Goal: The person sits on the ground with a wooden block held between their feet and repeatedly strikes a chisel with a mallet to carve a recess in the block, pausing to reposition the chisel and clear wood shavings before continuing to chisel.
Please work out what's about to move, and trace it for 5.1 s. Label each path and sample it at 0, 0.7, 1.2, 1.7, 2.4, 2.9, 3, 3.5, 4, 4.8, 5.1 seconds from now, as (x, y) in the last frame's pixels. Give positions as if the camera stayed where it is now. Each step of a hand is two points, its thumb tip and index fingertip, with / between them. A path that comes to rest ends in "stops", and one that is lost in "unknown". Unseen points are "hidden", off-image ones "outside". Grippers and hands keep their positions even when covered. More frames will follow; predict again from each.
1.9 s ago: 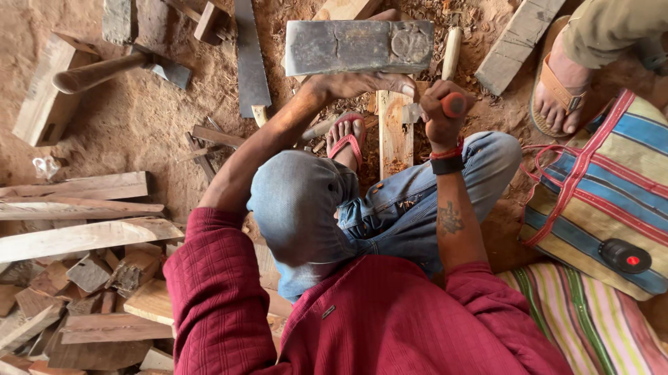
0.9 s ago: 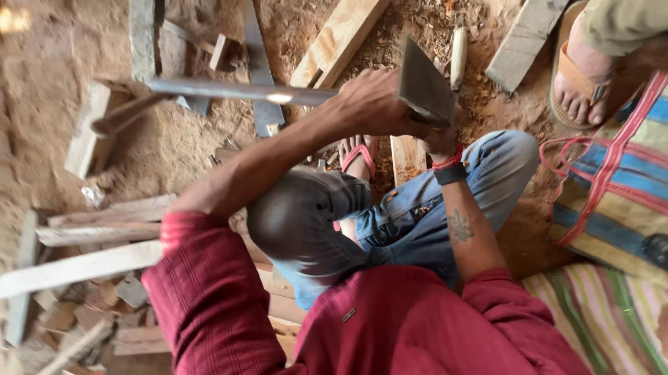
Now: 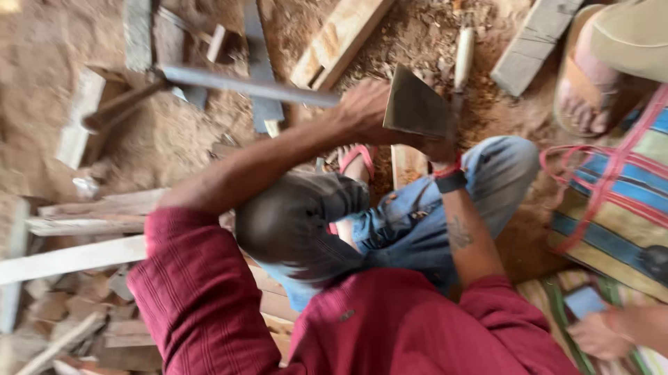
steel adze hammer with metal handle: (413, 106) (399, 126) (358, 81) (349, 65) (358, 57) (418, 71) (418, 96) (411, 110) (363, 69) (350, 59) (348, 56)
red-handled wide chisel: hidden hidden (429, 107) (449, 102) (448, 122) hidden hidden hidden (480, 103) (479, 121) (479, 121)
left hand: (426, 143)/(423, 106) (420, 146)/(415, 118) (410, 103)/(420, 60) (396, 97)/(402, 82) (419, 107)/(430, 88) (447, 138)/(431, 102) (439, 137)/(432, 111) (421, 144)/(422, 108) (419, 106)/(420, 44) (405, 93)/(410, 79) (404, 85)/(412, 74)
right hand: (414, 128)/(423, 110) (411, 132)/(415, 122) (421, 93)/(426, 89) (437, 80)/(446, 89) (423, 116)/(432, 119) (416, 132)/(414, 122) (415, 134)/(413, 122) (402, 128)/(414, 119) (470, 102)/(480, 82) (509, 98)/(508, 109) (509, 97)/(509, 108)

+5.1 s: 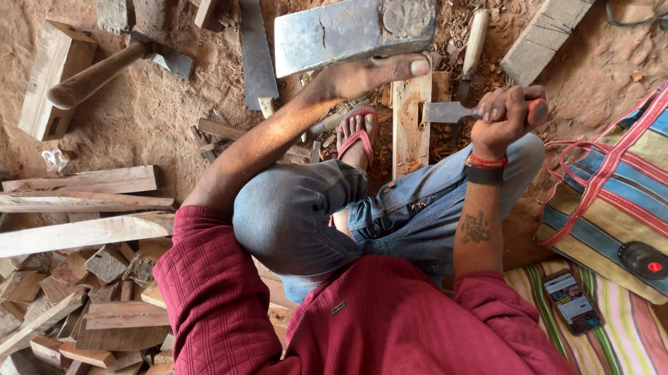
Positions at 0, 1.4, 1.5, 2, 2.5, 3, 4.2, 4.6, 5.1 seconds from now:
steel adze hammer with metal handle: (355, 32) (358, 50) (354, 55) (348, 76) (348, 81) (355, 97) (403, 85) (406, 95) (412, 85)
red-handled wide chisel: (485, 112) (431, 116) (431, 115) (422, 117) (417, 119) hidden hidden hidden hidden
left hand: (415, 71)/(421, 57) (399, 67)/(427, 59) (404, 88)/(422, 71) (408, 105)/(421, 60) (401, 113)/(411, 59) (400, 119)/(402, 72) (407, 99)/(415, 89) (403, 102)/(402, 94) (428, 91)/(432, 77)
right hand: (520, 90)/(518, 101) (402, 120)/(416, 117) (398, 128)/(410, 121) (389, 134)/(397, 112) (387, 136)/(399, 118) (396, 127)/(400, 105) (404, 126)/(414, 84) (399, 126)/(408, 86) (399, 124)/(406, 88)

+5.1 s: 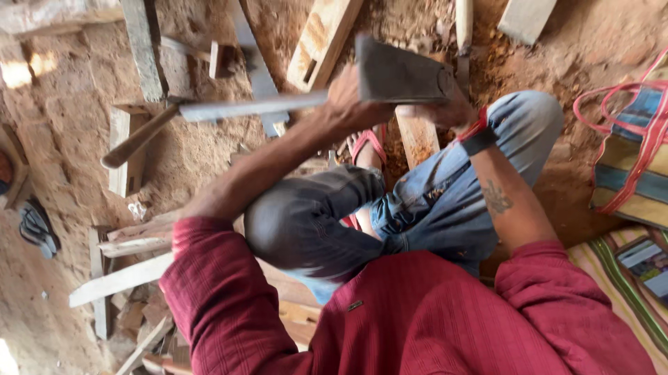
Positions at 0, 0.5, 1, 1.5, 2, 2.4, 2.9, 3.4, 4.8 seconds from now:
steel adze hammer with metal handle: (395, 76) (385, 78) (396, 79) (395, 70) (395, 59) (337, 36) (302, 36) (284, 46) (273, 57)
red-handled wide chisel: hidden hidden hidden hidden (443, 94) (426, 83) (404, 69) (435, 47) (407, 88)
left hand: (412, 77)/(411, 62) (397, 82)/(407, 50) (395, 91)/(391, 88) (398, 91)/(399, 86) (407, 80)/(414, 80) (394, 55)/(391, 42) (369, 33)/(365, 26) (349, 32)/(350, 27) (343, 43)/(345, 45)
right hand: (403, 115)/(402, 79) (405, 115)/(403, 82) (408, 112)/(406, 78) (411, 106)/(411, 69) (427, 100)/(428, 86) (428, 136)/(431, 133) (391, 53)/(393, 71) (400, 62)/(413, 59) (378, 97)/(400, 97)

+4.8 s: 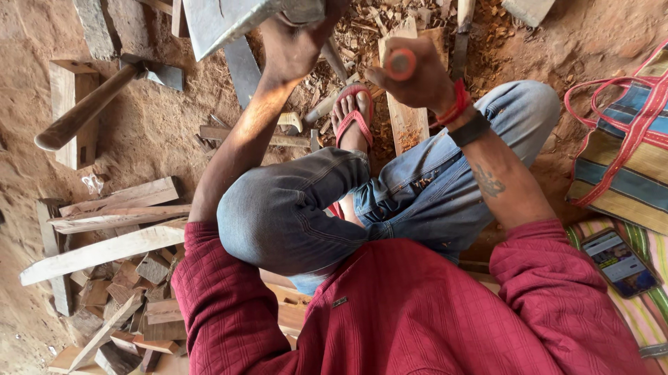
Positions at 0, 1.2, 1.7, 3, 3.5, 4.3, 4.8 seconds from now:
steel adze hammer with metal handle: (248, 17) (391, 51) (399, 63) (334, 9) outside (393, 72) (416, 49)
red-handled wide chisel: (401, 66) (433, 93) hidden (402, 98) (484, 42) hidden hidden
left hand: (333, 7)/(335, 9) (395, 86)/(397, 83) (408, 57)/(408, 50) (390, 24)/outside outside (395, 66)/(400, 49) (393, 53)/(391, 63)
right hand: (369, 74)/(392, 76) (403, 99)/(411, 75) (411, 88)/(414, 79) (382, 88)/(401, 96) (474, 23)/(488, 28) (414, 81)/(419, 62) (408, 73)/(406, 56)

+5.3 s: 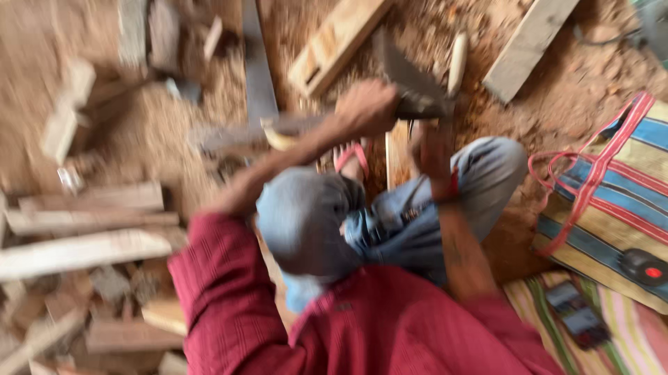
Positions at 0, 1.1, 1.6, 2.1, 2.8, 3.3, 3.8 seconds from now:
steel adze hammer with metal handle: (409, 83) (309, 45) (286, 46) (294, 29) (280, 35) (283, 41) (279, 44)
red-handled wide chisel: hidden (482, 90) hidden hidden hidden (486, 110) (486, 110)
wooden-handled narrow chisel: (456, 73) (456, 73) (458, 83) (481, 79) (463, 105) (444, 100) (439, 96)
left hand: (393, 108)/(393, 98) (348, 74)/(354, 54) (332, 71)/(335, 55) (337, 56)/(340, 43) (337, 56)/(341, 44) (342, 60)/(345, 51) (343, 60)/(346, 54)
right hand: (409, 143)/(412, 141) (477, 91)/(488, 82) (451, 98)/(466, 80) (471, 73)/(476, 69) (451, 78)/(459, 68) (430, 81)/(441, 79) (424, 83)/(429, 81)

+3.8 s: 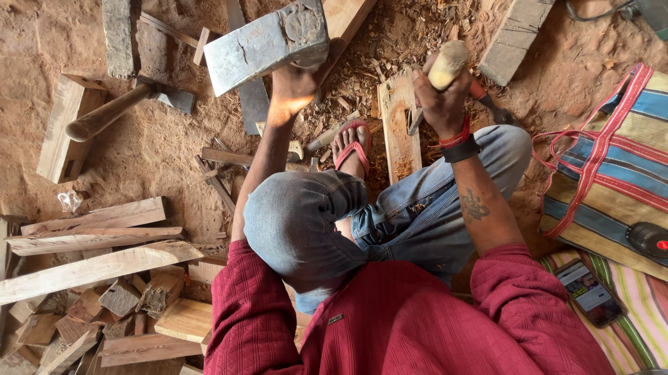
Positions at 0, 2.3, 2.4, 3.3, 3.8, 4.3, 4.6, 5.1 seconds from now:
steel adze hammer with metal handle: (267, 47) outside (384, 44) (313, 34) (305, 55) (320, 51) (316, 55) (309, 63)
wooden-handled narrow chisel: (436, 85) (431, 109) (432, 111) (440, 126) (500, 98) (440, 89) (441, 90) (397, 99)
left hand: (334, 57)/(337, 50) outside (386, 74)/(390, 60) (363, 54)/(367, 44) (358, 53)/(360, 47) (364, 69)/(372, 51) (362, 62)/(374, 47) (359, 69)/(365, 59)
right hand: (418, 73)/(423, 71) (398, 112)/(405, 110) (401, 111)/(409, 103) (417, 99)/(423, 98) (499, 80)/(508, 77) (452, 62)/(459, 68) (452, 65)/(455, 70) (387, 94)/(396, 100)

